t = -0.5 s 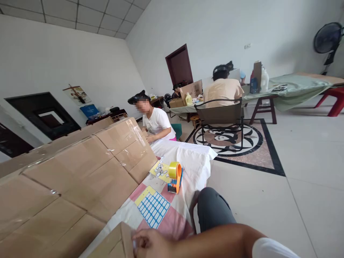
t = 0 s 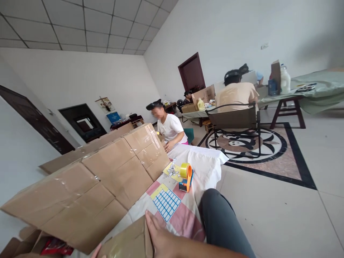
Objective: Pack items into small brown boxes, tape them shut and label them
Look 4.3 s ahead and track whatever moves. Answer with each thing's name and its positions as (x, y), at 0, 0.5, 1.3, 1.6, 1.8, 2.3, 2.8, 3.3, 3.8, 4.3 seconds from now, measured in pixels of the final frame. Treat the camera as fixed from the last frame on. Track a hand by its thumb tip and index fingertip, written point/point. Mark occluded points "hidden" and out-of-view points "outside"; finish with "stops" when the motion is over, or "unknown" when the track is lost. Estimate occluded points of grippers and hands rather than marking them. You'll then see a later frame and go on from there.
small brown cardboard box: (128, 244) (232, 177) (185, 154) (175, 149) stops
small brown cardboard box: (24, 245) (24, 245) (24, 245) (24, 245) (24, 245) (15, 253) outside outside outside outside
red food packet: (56, 248) (56, 248) (56, 248) (56, 248) (56, 248) outside outside (143, 179) outside outside
right hand: outside/(144, 214) (241, 182)/(248, 157) unknown

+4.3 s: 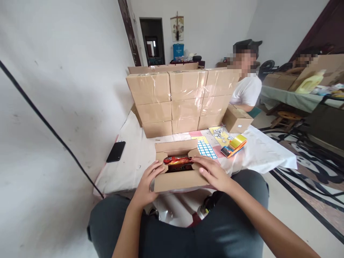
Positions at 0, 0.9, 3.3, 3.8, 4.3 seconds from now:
small brown cardboard box: (178, 168) (180, 169) (173, 150) stops
orange tape dispenser with yellow tape: (234, 145) (234, 145) (208, 162) (204, 155) (207, 156)
strip of clear tape: hidden hidden hidden (207, 169) (205, 181)
left hand: (162, 183)/(164, 169) (164, 167)/(157, 156) unknown
right hand: (201, 168)/(193, 160) (202, 158)/(196, 156) (221, 163)/(209, 156) (217, 153)/(211, 160) (223, 148)/(213, 150)

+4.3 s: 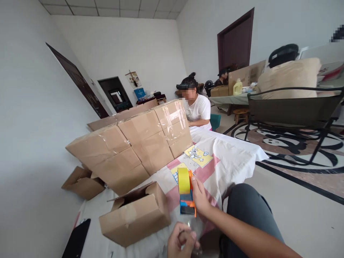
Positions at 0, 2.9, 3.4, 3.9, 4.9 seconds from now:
orange tape dispenser with yellow tape: (186, 190) (189, 197) (200, 180) (208, 169) (208, 166)
right hand: (192, 178)/(187, 182) (192, 190)/(190, 184) unknown

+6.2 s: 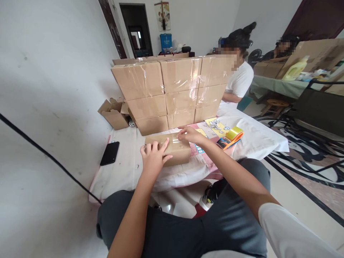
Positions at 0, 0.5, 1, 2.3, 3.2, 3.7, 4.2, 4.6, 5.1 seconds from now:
small brown cardboard box: (169, 149) (165, 149) (167, 149) (174, 144) stops
sheet of blue-bordered labels: (200, 143) (200, 143) (200, 143) (197, 144) (208, 136) (221, 123) (225, 129) (221, 139) (219, 131)
strip of clear tape: (172, 141) (168, 142) (165, 146) stops
left hand: (170, 156)/(167, 140) (176, 155)/(182, 145) (181, 157)/(185, 149) (204, 180)/(209, 173) (206, 162)/(212, 158) (225, 131)/(215, 116) (225, 131)/(220, 122) (217, 132)/(215, 125) (222, 133)/(219, 122)
right hand: (176, 138)/(177, 139) (176, 138)/(177, 138) (197, 131)/(204, 127) (199, 144)/(203, 134) (210, 132)/(206, 130) (221, 130)/(217, 125) (222, 132)/(217, 138) (221, 134)/(219, 139) (228, 127)/(222, 135)

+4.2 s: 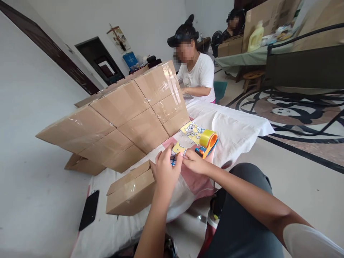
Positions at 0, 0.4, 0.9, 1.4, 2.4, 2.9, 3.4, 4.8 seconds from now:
small brown cardboard box: (131, 191) (131, 191) (131, 191) (131, 191) (131, 191) (131, 191) (131, 191) (138, 189)
sheet of blue-bordered labels: (181, 149) (180, 164) (173, 156) (179, 153) (171, 155) (181, 158) (178, 151) (178, 151)
small white label sticker: hidden hidden hidden hidden (170, 157) (160, 167) (151, 178) (162, 175)
left hand: (180, 153)/(174, 142) (174, 157)/(172, 146) (176, 158)/(169, 146) (176, 158)/(175, 155) (168, 157)/(170, 156) unknown
right hand: (175, 158)/(176, 163) (173, 161)/(177, 165) (178, 151)/(179, 158) (178, 154)/(176, 156) (178, 153)/(177, 152) (176, 144)/(176, 142) (158, 168)/(157, 165) (162, 177)/(158, 176)

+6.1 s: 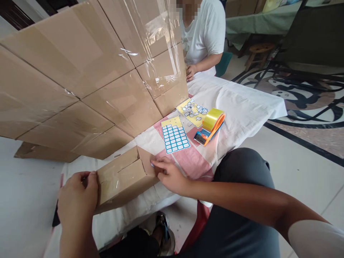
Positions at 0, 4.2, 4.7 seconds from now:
small brown cardboard box: (125, 179) (160, 99) hidden
left hand: (94, 170)/(92, 176) (53, 179)/(60, 176) (42, 154)/(44, 149)
right hand: (160, 174)/(148, 162) (79, 170)/(78, 165) (74, 154)/(77, 148)

